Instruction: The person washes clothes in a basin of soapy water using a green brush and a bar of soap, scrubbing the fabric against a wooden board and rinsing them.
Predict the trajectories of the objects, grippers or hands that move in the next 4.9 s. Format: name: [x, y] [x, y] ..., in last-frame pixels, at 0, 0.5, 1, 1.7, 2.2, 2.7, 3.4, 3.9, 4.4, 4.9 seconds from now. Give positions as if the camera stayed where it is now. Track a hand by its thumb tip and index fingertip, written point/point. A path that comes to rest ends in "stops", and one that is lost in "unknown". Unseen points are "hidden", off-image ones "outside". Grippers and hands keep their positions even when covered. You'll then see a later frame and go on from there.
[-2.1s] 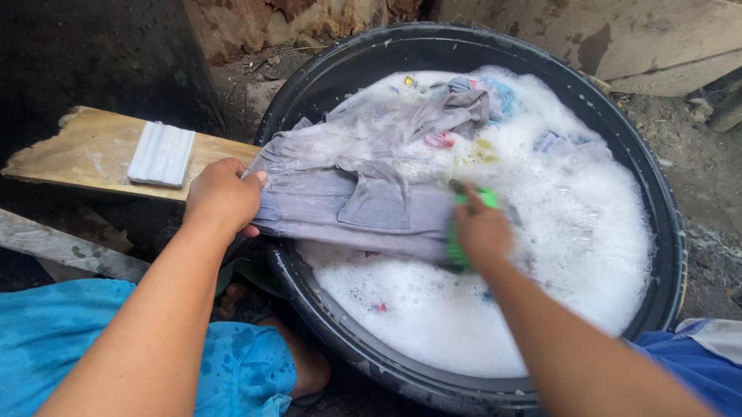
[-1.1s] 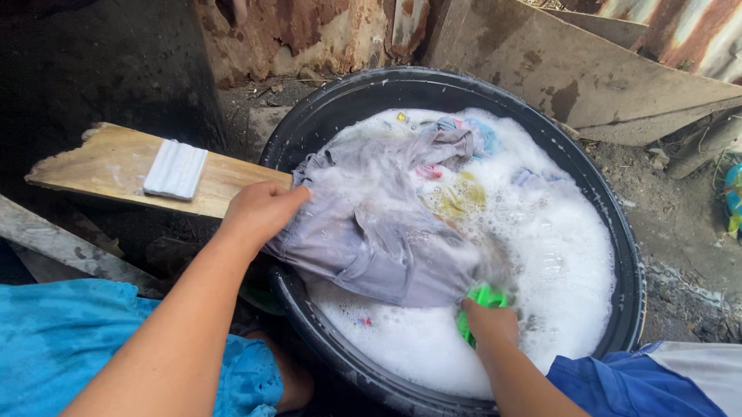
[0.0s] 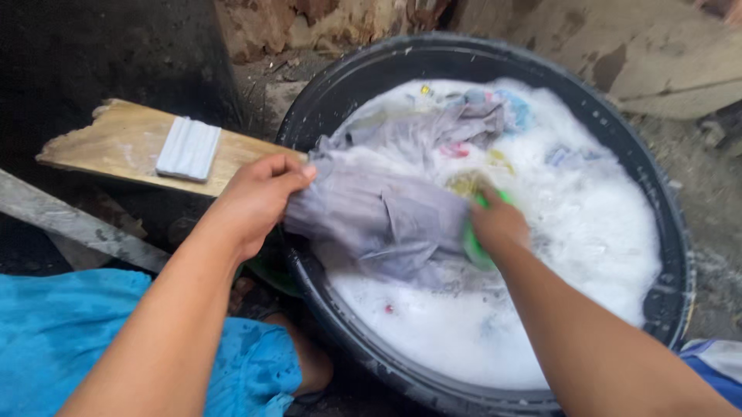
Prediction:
gray-purple pants: [383, 197] [427, 202] [428, 193] [441, 170] [593, 145] [547, 61] [411, 190] [429, 63] [421, 184] [381, 167]
green scrub brush: [479, 232] [352, 205] [368, 205] [508, 222] [702, 138] [600, 222] [532, 278] [590, 109] [540, 268] [439, 184]
left hand: [314, 172]/[313, 182] [331, 202]/[308, 206] [327, 202]/[303, 202] outside/[436, 22] [561, 129]/[564, 160] [487, 22]/[500, 34] [309, 169]/[279, 152] outside [321, 195]/[285, 177] [315, 179]/[293, 183]
right hand: [475, 205]/[482, 191] [362, 197]/[370, 170] [373, 192]/[382, 171] [493, 198]/[502, 178] [647, 63]/[635, 72] unknown

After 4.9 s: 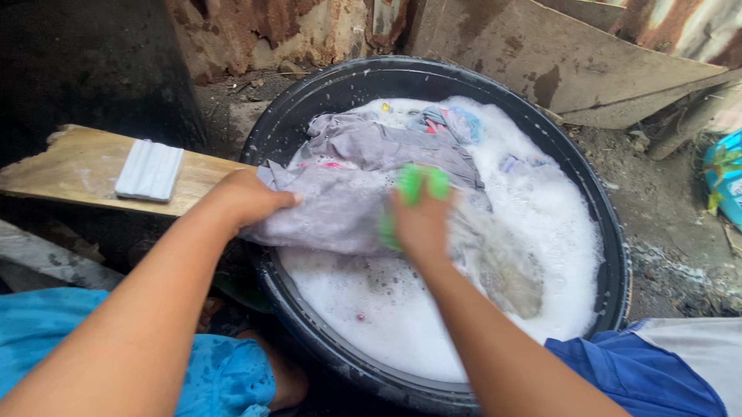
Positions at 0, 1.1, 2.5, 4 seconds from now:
gray-purple pants: [359, 185] [392, 198] [388, 54] [403, 205]
green scrub brush: [414, 199] [329, 218] [599, 24] [355, 194]
left hand: [297, 198]/[277, 202] [269, 182]/[259, 191] unknown
right hand: [396, 192]/[430, 175] [340, 241]/[349, 210] outside/[585, 2] [353, 217]/[358, 185]

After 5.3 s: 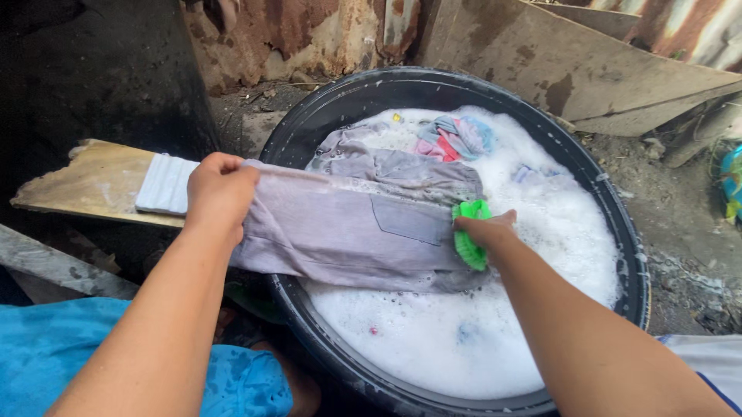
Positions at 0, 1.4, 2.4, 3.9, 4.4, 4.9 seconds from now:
gray-purple pants: [365, 220] [355, 228] [370, 235] [349, 217] [371, 239] [397, 218]
green scrub brush: [470, 232] [423, 226] [450, 244] [426, 222] [476, 226] [535, 211]
left hand: [254, 180]/[250, 173] [249, 200]/[233, 205] [274, 231]/[257, 227] [178, 124]/[165, 140] [248, 157]/[225, 161] [378, 196]/[347, 175]
right hand: [459, 223]/[522, 207] [394, 211]/[405, 189] [418, 236]/[429, 209] [406, 211]/[417, 189] [468, 200]/[462, 213] [474, 141]/[487, 123]

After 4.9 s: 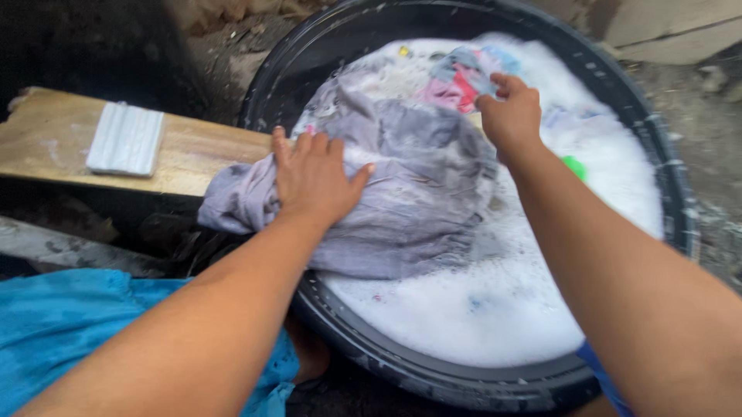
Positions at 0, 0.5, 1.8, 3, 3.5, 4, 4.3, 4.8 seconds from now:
gray-purple pants: [388, 191] [405, 172] [360, 193] [357, 175] [360, 169] stops
glass bottle with yellow cap: [403, 52] [403, 52] [429, 223] [377, 257] [366, 277] [364, 260] [354, 276] [350, 266]
left hand: [366, 167]/[331, 143] [379, 152]/[349, 135] [347, 175]/[315, 158] stops
right hand: [481, 99]/[496, 77] [457, 54]/[454, 34] [439, 191]/[522, 147] [409, 190]/[412, 183] [385, 205]/[404, 179] [382, 197]/[399, 172] [367, 208]/[387, 180] [365, 209]/[390, 184]

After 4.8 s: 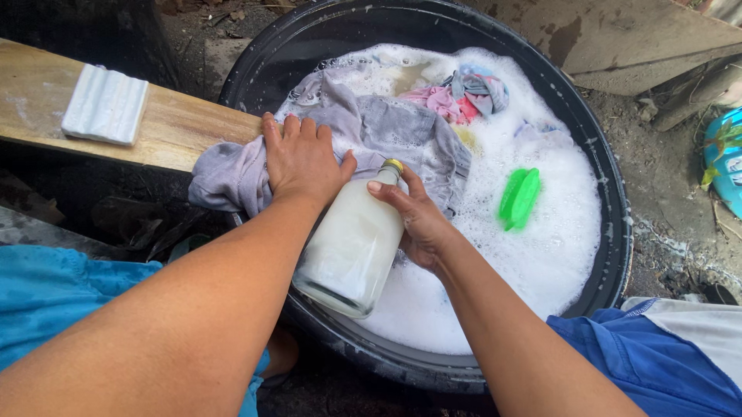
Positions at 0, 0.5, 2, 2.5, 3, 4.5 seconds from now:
gray-purple pants: [362, 151] [365, 150] [365, 150] [364, 159] [367, 163] [351, 162]
glass bottle with yellow cap: [352, 243] [366, 229] [358, 224] [386, 244] [434, 256] [414, 250]
left hand: [350, 155]/[317, 134] [352, 155]/[319, 135] [352, 156]/[319, 136] [354, 163]/[333, 135] [388, 225]/[390, 218] [346, 215]/[350, 202]
right hand: [372, 188]/[391, 169] [399, 175]/[372, 185] [384, 183]/[366, 188] [407, 205]/[390, 209] [437, 223]/[431, 226] [414, 227]/[417, 221]

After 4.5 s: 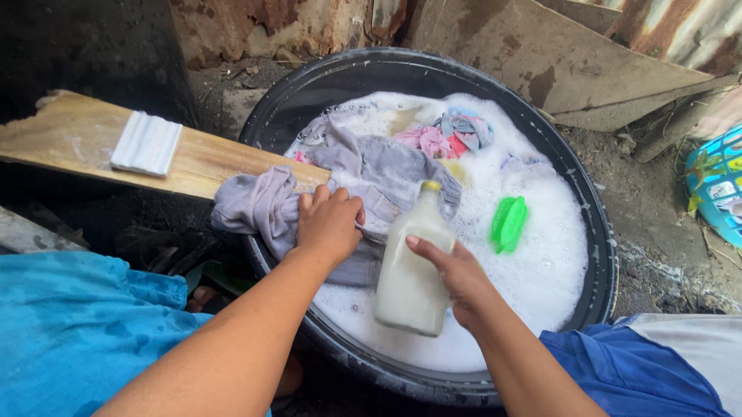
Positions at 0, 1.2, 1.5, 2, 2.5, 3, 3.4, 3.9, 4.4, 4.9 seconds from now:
gray-purple pants: [359, 191] [367, 204] [368, 210] [370, 214] [368, 219] [349, 211] [407, 214] [497, 188] [396, 240] [428, 201]
green scrub brush: [508, 224] [508, 224] [501, 241] [432, 229] [485, 185] [562, 210] stops
glass bottle with yellow cap: [415, 264] [498, 119] stops
left hand: [356, 236]/[359, 225] [357, 235]/[359, 225] [346, 234]/[346, 222] [334, 226]/[327, 219] [335, 233]/[329, 227] [431, 214]/[401, 190] [604, 256]/[561, 204] [699, 283]/[620, 253] [384, 154]/[343, 138] [391, 254]/[385, 265]
right hand: [414, 243]/[417, 240] [515, 154]/[549, 155] [501, 232]/[510, 202] [399, 224]/[405, 195] [467, 185]/[460, 192] [415, 195]/[411, 195] [452, 169]/[432, 176] [453, 165]/[438, 168] [450, 183]/[438, 183] unknown

